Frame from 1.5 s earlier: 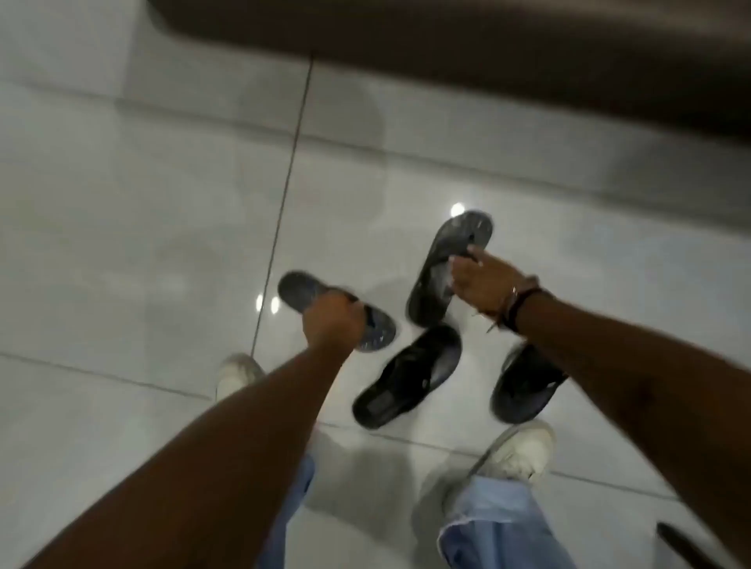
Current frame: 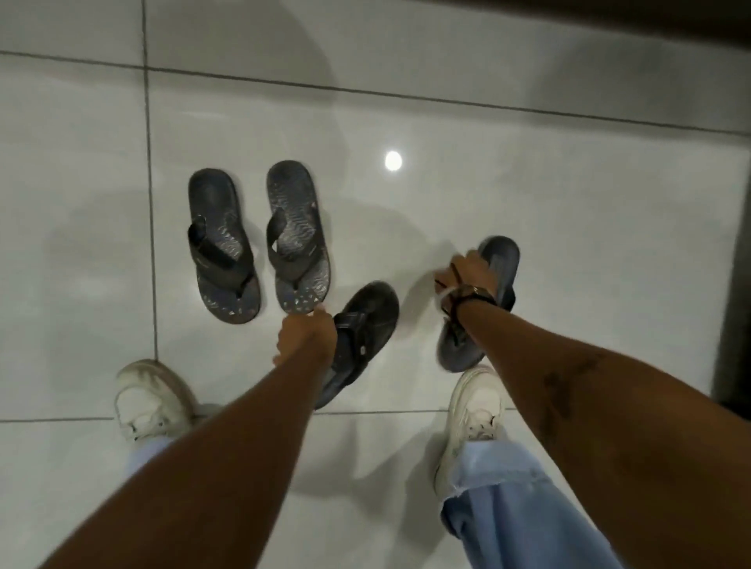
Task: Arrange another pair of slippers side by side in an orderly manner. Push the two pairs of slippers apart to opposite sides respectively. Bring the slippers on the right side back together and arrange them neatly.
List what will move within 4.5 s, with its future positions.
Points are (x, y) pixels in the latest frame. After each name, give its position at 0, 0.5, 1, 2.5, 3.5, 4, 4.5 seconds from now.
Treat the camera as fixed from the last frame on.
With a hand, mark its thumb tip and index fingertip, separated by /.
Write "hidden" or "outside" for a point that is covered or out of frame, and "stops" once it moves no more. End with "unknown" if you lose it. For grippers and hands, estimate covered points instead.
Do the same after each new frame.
worn gray flip-flop: (223, 246) (223, 246) (223, 246) (146, 170) (114, 148) (121, 146) (121, 146)
worn gray flip-flop: (298, 238) (298, 238) (298, 238) (203, 179) (171, 155) (186, 149) (186, 149)
black slipper with gray label: (354, 343) (403, 343) (458, 275) (437, 262) (437, 262) (448, 278) (475, 225)
black slipper with gray label: (481, 303) (521, 286) (525, 278) (487, 261) (487, 261) (508, 273) (536, 219)
left hand: (311, 307)/(298, 324) (420, 330)/(405, 336) (471, 301)/(466, 305) (181, 154)/(170, 159) (151, 138)/(122, 128) (304, 148)/(278, 135) (381, 199)/(352, 185)
right hand: (440, 271)/(449, 269) (481, 311)/(483, 309) (502, 295)/(490, 300) (327, 254)/(353, 207) (313, 258)/(350, 207) (467, 277)/(482, 278) (491, 236)/(501, 246)

